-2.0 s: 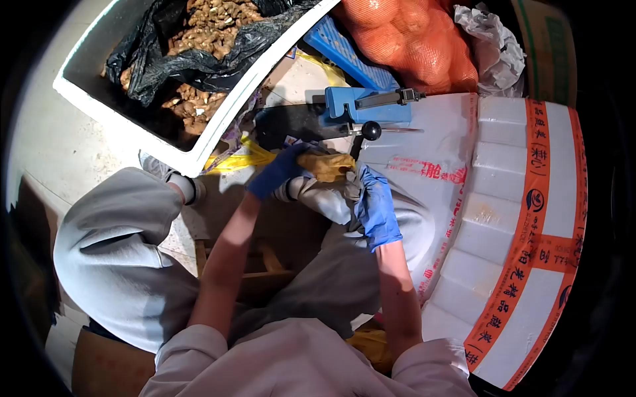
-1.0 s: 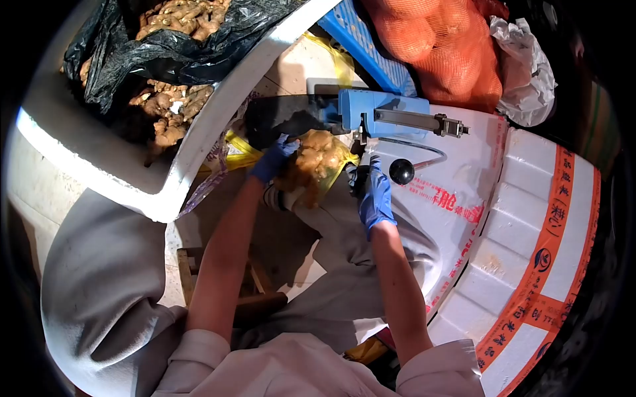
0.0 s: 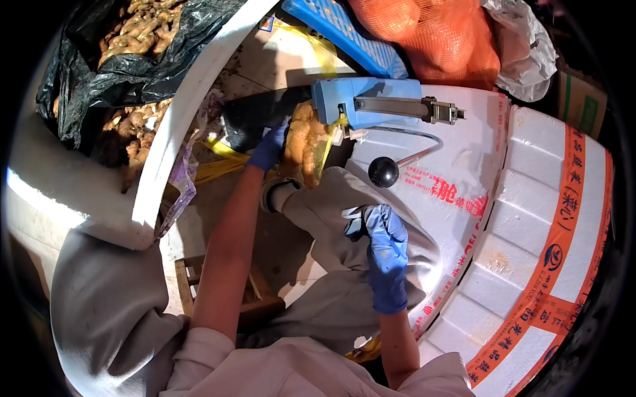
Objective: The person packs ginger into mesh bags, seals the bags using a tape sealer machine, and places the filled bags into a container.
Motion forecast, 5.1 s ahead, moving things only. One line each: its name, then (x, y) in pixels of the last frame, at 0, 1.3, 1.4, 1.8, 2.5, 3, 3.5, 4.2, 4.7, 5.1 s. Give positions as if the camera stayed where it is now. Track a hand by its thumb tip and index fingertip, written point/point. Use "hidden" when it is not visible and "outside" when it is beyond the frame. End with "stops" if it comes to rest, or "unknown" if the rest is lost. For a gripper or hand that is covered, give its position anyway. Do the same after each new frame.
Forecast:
yellow mesh bag of ginger: (308, 142) (249, 192) (245, 208) (259, 284) (311, 294) (284, 328) (307, 343) (304, 332) (313, 334) (322, 341)
left hand: (287, 132)/(290, 118) (233, 183)/(235, 167) (234, 197)/(235, 175) (245, 241)/(255, 210) (287, 221)/(310, 210) (268, 325)/(272, 300) (282, 275)/(264, 229) (307, 261)/(300, 234) (436, 312)/(427, 259) (380, 271)/(362, 241)
right hand: (382, 216)/(361, 223) (300, 208)/(334, 168) (288, 226)/(318, 184) (331, 293)/(350, 265) (411, 271)/(402, 277) (350, 323)/(381, 270) (317, 341)/(318, 300) (323, 307)/(319, 277) (356, 299)/(338, 273) (372, 305)/(349, 283)

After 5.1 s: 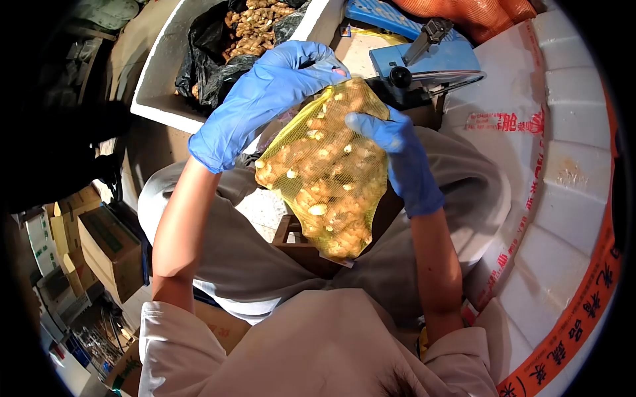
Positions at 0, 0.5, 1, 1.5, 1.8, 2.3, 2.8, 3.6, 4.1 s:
yellow mesh bag of ginger: (326, 169) (361, 139) (365, 138) (374, 125) (381, 123) (389, 121) (385, 122) (386, 123) (372, 130)
left hand: (339, 80)/(331, 72) (338, 110)/(330, 93) (348, 112)/(328, 97) (347, 77)/(328, 64) (355, 102)/(338, 89) (337, 103)/(344, 93) (343, 101)/(371, 85) (340, 85)/(352, 68) (333, 55)/(338, 48)
right hand: (354, 121)/(345, 115) (405, 95)/(401, 87) (400, 92)/(401, 84) (420, 86)/(421, 77) (429, 88)/(425, 78) (451, 91)/(441, 81) (443, 91)/(429, 79) (435, 86)/(427, 78) (392, 100)/(395, 79)

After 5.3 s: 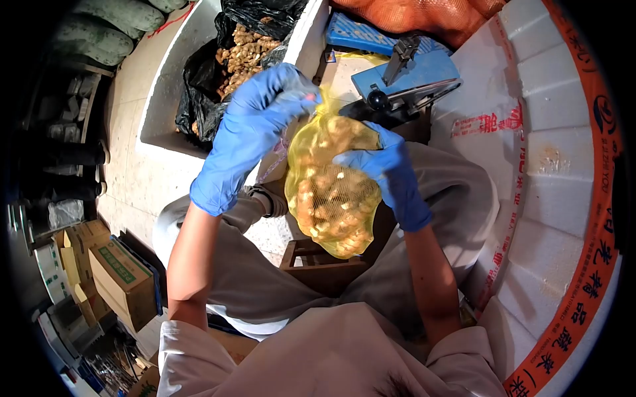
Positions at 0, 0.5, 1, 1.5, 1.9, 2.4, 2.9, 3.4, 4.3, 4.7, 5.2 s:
yellow mesh bag of ginger: (333, 183) (333, 184) (339, 180) (337, 182) (341, 186) (337, 185) (353, 165) (366, 150) (342, 180) (338, 170) (331, 167)
left hand: (313, 96)/(311, 94) (312, 139)/(310, 116) (308, 95)/(307, 85) (321, 134)/(326, 121) (331, 124)/(329, 113) (330, 101)/(321, 102) (321, 147)/(304, 117) (343, 140)/(325, 137) (316, 115)/(318, 84) (304, 131)/(312, 123) (321, 134)/(313, 134)
right hand: (337, 160)/(339, 135) (337, 165)/(342, 136) (336, 169)/(347, 140) (346, 159)/(346, 128) (347, 163)/(344, 133) (346, 145)/(345, 132) (371, 126)/(372, 113) (398, 106)/(406, 98) (343, 162)/(350, 134) (332, 167)/(344, 137) (326, 194)/(352, 156)

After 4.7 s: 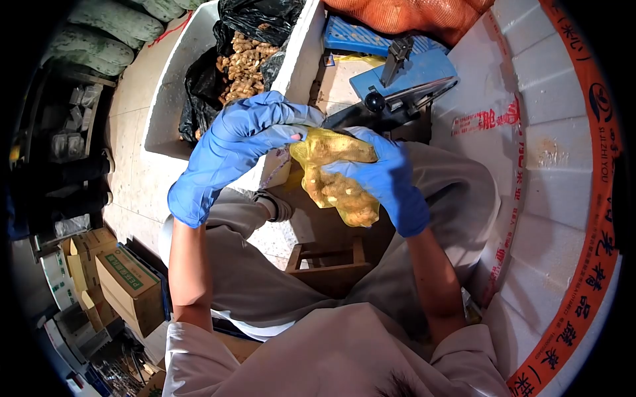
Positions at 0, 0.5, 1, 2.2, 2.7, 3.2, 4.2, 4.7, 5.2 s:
yellow mesh bag of ginger: (336, 173) (329, 169) (331, 170) (365, 131) (371, 111) (372, 108) hidden hidden hidden
left hand: (300, 136)/(308, 128) (318, 138)/(310, 139) (300, 158)/(300, 147) (361, 117)/(359, 112) (372, 93)/(371, 88) (369, 87)/(367, 82) (369, 85)/(378, 78) (367, 93)/(377, 87) (374, 84)/(364, 87)
right hand: (330, 170)/(341, 140) (326, 196)/(349, 159) (313, 194)/(335, 118) (361, 139)/(380, 123) (372, 118)/(379, 107) (363, 106)/(373, 103) (365, 100)/(371, 100) (362, 103)/(370, 108) (362, 105)/(374, 102)

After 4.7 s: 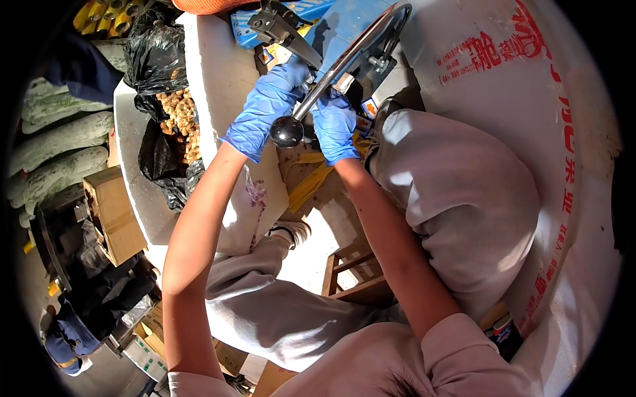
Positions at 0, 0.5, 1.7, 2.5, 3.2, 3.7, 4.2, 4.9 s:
yellow mesh bag of ginger: hidden hidden (306, 101) (308, 101) (313, 104) (343, 144) (315, 223) (234, 343)
metal sealer lever with black knob: (339, 66) (339, 66) (335, 73) (352, 117) (335, 97) (343, 60) stops
left hand: (300, 89)/(308, 74) (300, 74)/(293, 84) (297, 77)/(291, 77) (298, 77)/(294, 75) (299, 73)/(295, 72) (333, 111)/(332, 109) (287, 209)/(290, 204) (178, 328)/(182, 311)
right hand: (306, 101)/(321, 98) (306, 103)/(320, 89) (260, 134)/(256, 149) (290, 164)/(290, 170) (267, 160)/(268, 177) (370, 161)/(351, 160) (301, 229)/(323, 181) (226, 318)/(210, 330)

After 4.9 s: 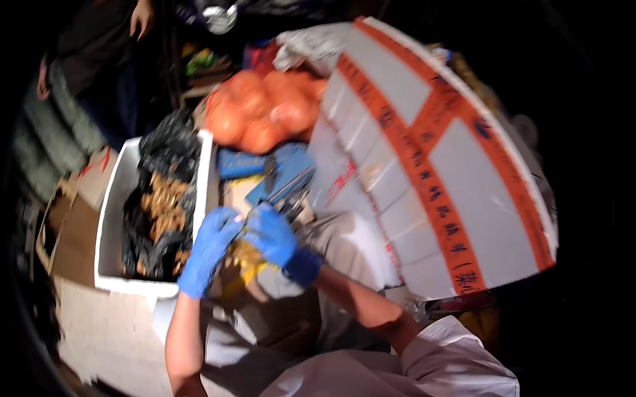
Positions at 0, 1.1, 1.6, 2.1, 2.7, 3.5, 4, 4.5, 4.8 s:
yellow mesh bag of ginger: (245, 256) (573, 119) hidden hidden hidden hidden hidden hidden hidden
empty yellow mesh bag with label: hidden hidden hidden hidden hidden (269, 254) (252, 242) (222, 247) (221, 214)
left hand: (239, 220)/(239, 219) (265, 223)/(274, 219) (255, 223)/(264, 222) (224, 223)/(234, 220) (167, 225)/(173, 219) (208, 206)/(215, 203) (228, 221)/(233, 225) (212, 211)/(221, 210) (225, 211)/(233, 209)

